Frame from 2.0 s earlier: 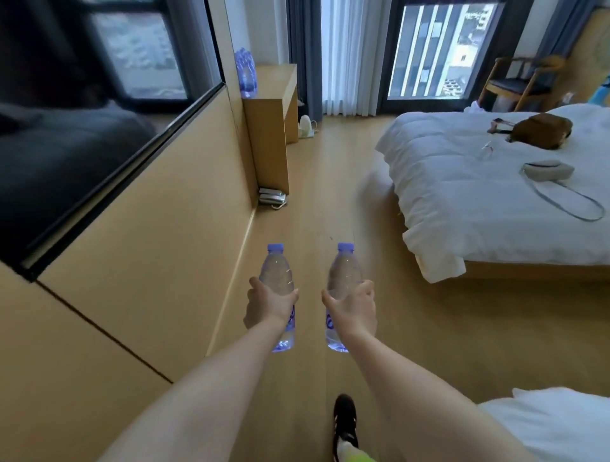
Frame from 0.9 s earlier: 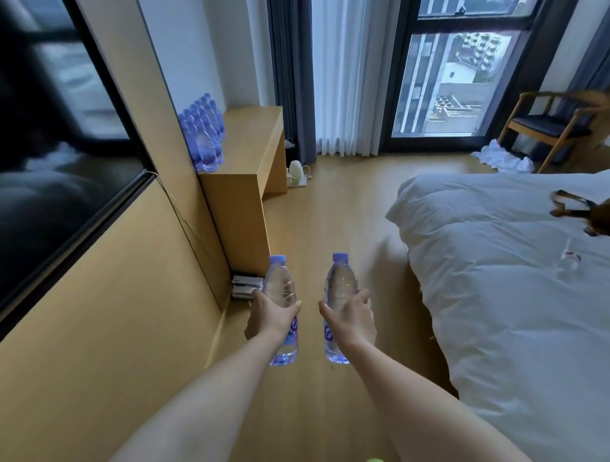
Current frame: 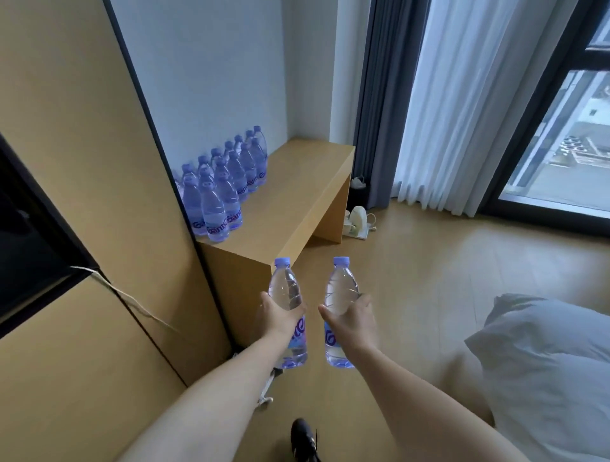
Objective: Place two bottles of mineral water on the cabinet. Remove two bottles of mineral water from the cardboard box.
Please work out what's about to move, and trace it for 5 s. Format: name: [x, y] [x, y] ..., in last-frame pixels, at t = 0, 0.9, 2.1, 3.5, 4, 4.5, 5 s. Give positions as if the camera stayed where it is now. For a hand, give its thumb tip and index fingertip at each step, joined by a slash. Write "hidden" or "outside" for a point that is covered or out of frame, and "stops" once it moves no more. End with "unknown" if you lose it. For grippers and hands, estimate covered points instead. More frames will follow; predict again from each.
clear water bottle with blue cap: [287, 312] [251, 224] [234, 214] [233, 216] [235, 215] hidden hidden
clear water bottle with blue cap: [341, 312] [278, 208] [249, 200] [247, 203] [249, 204] hidden hidden
left hand: [307, 300]/[276, 301] [260, 211]/[239, 216] [250, 204]/[228, 212] [240, 214]/[227, 225] [248, 280]/[257, 273] outside outside
right hand: [320, 304]/[350, 305] [268, 208]/[278, 199] [249, 207]/[244, 193] [252, 210]/[255, 205] [250, 254]/[249, 258] [180, 404]/[181, 403] outside

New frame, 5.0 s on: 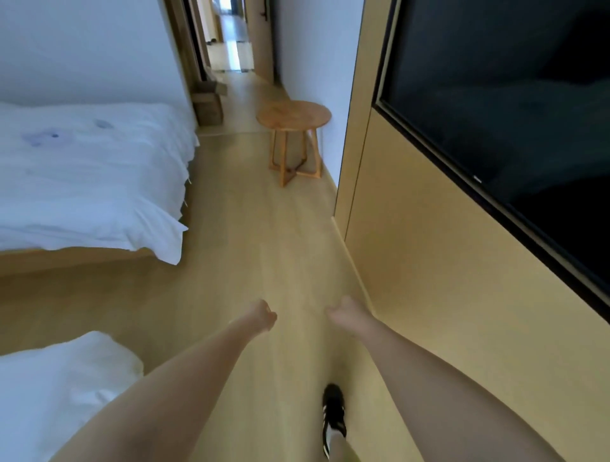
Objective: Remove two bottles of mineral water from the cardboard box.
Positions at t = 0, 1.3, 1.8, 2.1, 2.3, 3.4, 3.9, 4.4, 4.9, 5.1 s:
left hand: [270, 311]/[265, 310] [221, 127]/[218, 133] unknown
right hand: [324, 307]/[337, 309] [245, 121]/[251, 128] [231, 93]/[237, 99] [228, 83]/[234, 89] [225, 78]/[229, 83] unknown

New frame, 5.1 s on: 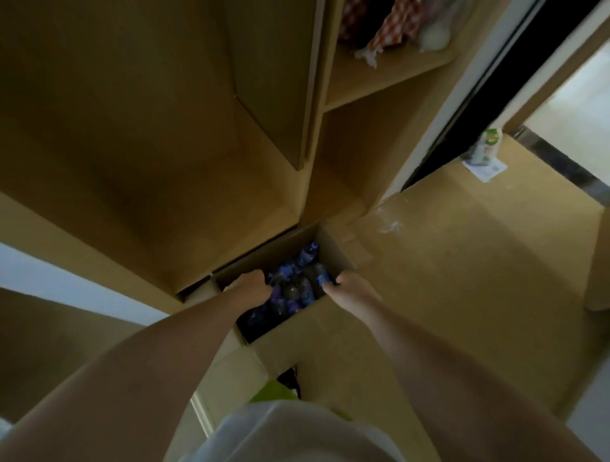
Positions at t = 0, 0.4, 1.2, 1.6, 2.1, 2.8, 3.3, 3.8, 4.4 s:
water bottle with multicolored label: hidden [306, 294] [306, 294] [306, 294] [306, 292] [290, 281] [273, 296] [263, 308] [265, 305]
water bottle with blue and pink label: hidden [292, 300] [292, 300] [292, 300] [292, 300] [292, 300] [292, 300] [292, 298] [300, 285]
left hand: [267, 286]/[261, 292] [248, 276]/[247, 283] [282, 288]/[283, 294] [278, 291]/[280, 295] [282, 294]/[284, 299] [290, 274]/[289, 276] [278, 282]/[272, 286] [265, 297]/[255, 302] [269, 293]/[265, 297]
right hand: [324, 283]/[339, 292] [304, 254]/[316, 258] [315, 273]/[315, 271] [302, 282]/[304, 284] [299, 293]/[302, 287] [290, 275]/[283, 279] [283, 281]/[283, 283] [284, 299]/[287, 300] [292, 287]/[294, 286]

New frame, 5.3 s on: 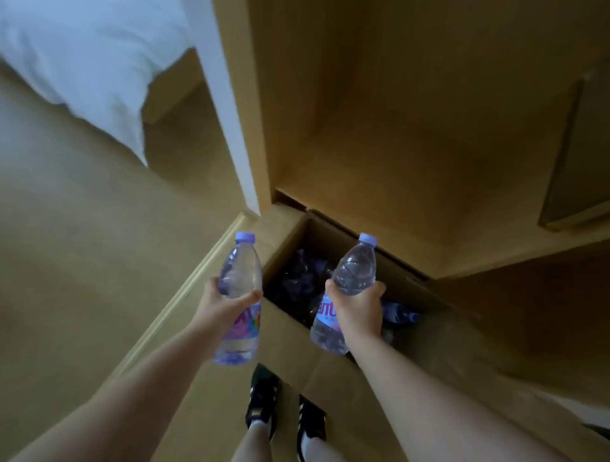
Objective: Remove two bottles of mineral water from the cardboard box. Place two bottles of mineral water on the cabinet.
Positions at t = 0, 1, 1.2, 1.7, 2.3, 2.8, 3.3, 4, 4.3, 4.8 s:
water bottle with multicolored label: [239, 299] outside outside outside outside outside outside outside outside outside
water bottle with blue and pink label: [345, 295] outside outside outside outside outside outside outside outside outside
left hand: [263, 293]/[240, 283] outside outside outside outside outside outside outside outside outside
right hand: [327, 280]/[359, 284] outside outside outside outside outside outside outside outside outside

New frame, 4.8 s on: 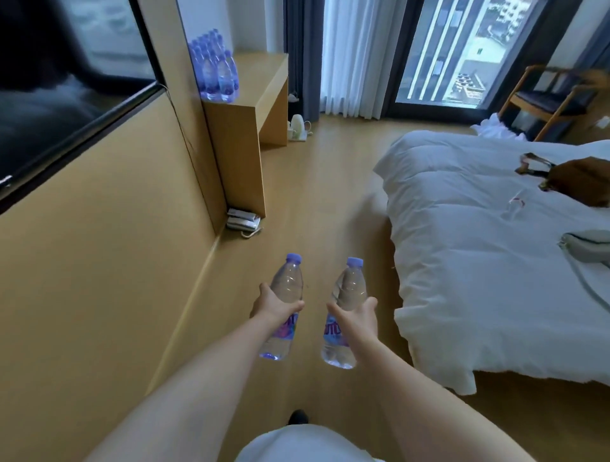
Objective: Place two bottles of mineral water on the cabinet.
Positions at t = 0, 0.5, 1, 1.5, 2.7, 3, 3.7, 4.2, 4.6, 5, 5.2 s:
water bottle with multicolored label: [283, 308] [298, 205] [304, 146] [293, 107] [255, 67] [244, 63] [232, 65] [222, 67] stops
water bottle with blue and pink label: [346, 313] [342, 206] [337, 143] [315, 107] [264, 61] [252, 61] [237, 62] [228, 62] stops
left hand: [304, 301]/[273, 290] [313, 201]/[291, 198] [315, 142]/[297, 142] [302, 101]/[288, 108] [258, 63]/[248, 67] [247, 63]/[237, 63] [236, 65]/[228, 68] [227, 68]/[223, 73] [226, 67]/[222, 72] [237, 72]/[234, 67] [251, 80]/[248, 78]
right hand: [327, 300]/[355, 301] [329, 197]/[349, 198] [326, 137]/[340, 138] [306, 102]/[317, 104] [261, 57]/[259, 60] [253, 61]/[248, 60] [240, 63]/[230, 59] [232, 63]/[222, 60] [230, 64]/[221, 61] [239, 68]/[240, 73] [246, 72]/[246, 79]

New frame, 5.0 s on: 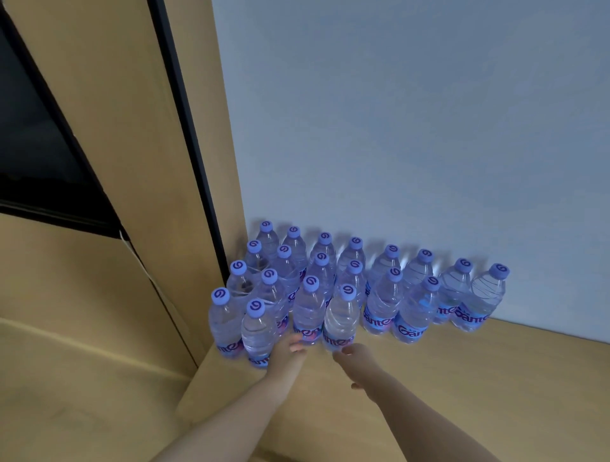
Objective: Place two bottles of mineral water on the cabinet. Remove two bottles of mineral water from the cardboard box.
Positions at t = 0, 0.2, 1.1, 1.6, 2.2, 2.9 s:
left hand: [303, 350]/[308, 339] [287, 396]/[296, 386] outside outside outside outside
right hand: [337, 356]/[338, 363] [325, 378]/[331, 384] outside outside outside outside

